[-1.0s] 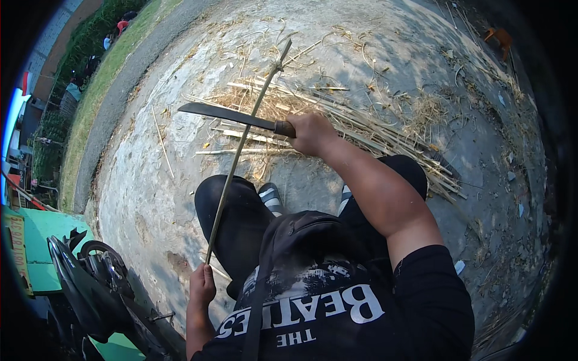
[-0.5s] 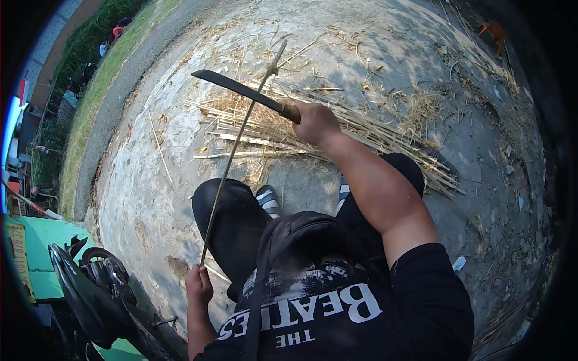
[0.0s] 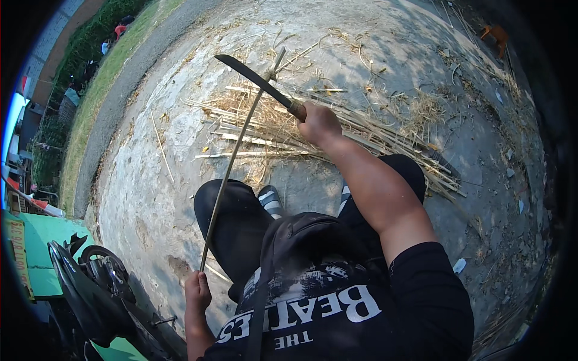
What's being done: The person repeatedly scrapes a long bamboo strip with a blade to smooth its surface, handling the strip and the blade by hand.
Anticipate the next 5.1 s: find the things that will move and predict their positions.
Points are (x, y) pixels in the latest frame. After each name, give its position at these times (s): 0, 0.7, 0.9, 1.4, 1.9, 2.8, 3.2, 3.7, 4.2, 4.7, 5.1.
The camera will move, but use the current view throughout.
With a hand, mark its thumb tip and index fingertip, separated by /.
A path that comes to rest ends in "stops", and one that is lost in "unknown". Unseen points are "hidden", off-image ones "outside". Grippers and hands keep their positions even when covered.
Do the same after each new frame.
long thin bamboo strip: (234, 153) (228, 148) (228, 148) (252, 150) (251, 151) (248, 153) (243, 147) (244, 142) (241, 142) (251, 146) (251, 147)
machete with wooden handle: (263, 83) (252, 86) (238, 137) (252, 94) (247, 112) (229, 149) (225, 153) (223, 161) (228, 132) (257, 92) (285, 72)
left hand: (202, 270)/(203, 281) (203, 269)/(203, 279) (207, 262)/(209, 264) (209, 259)/(208, 266) (214, 259)/(212, 267) (214, 258)/(214, 267) (213, 255)/(214, 266) (215, 253)/(214, 263) (217, 253)/(215, 263) (216, 251)/(212, 261) (215, 249)/(213, 259)
right hand: (302, 121)/(305, 116) (300, 119)/(302, 113) (293, 131)/(293, 127) (306, 118)/(306, 113) (306, 128)/(305, 122) (291, 146)/(288, 141) (284, 152)/(282, 147) (282, 151)/(281, 145) (288, 139)/(286, 132) (305, 120)/(307, 113) (316, 109)/(319, 106)

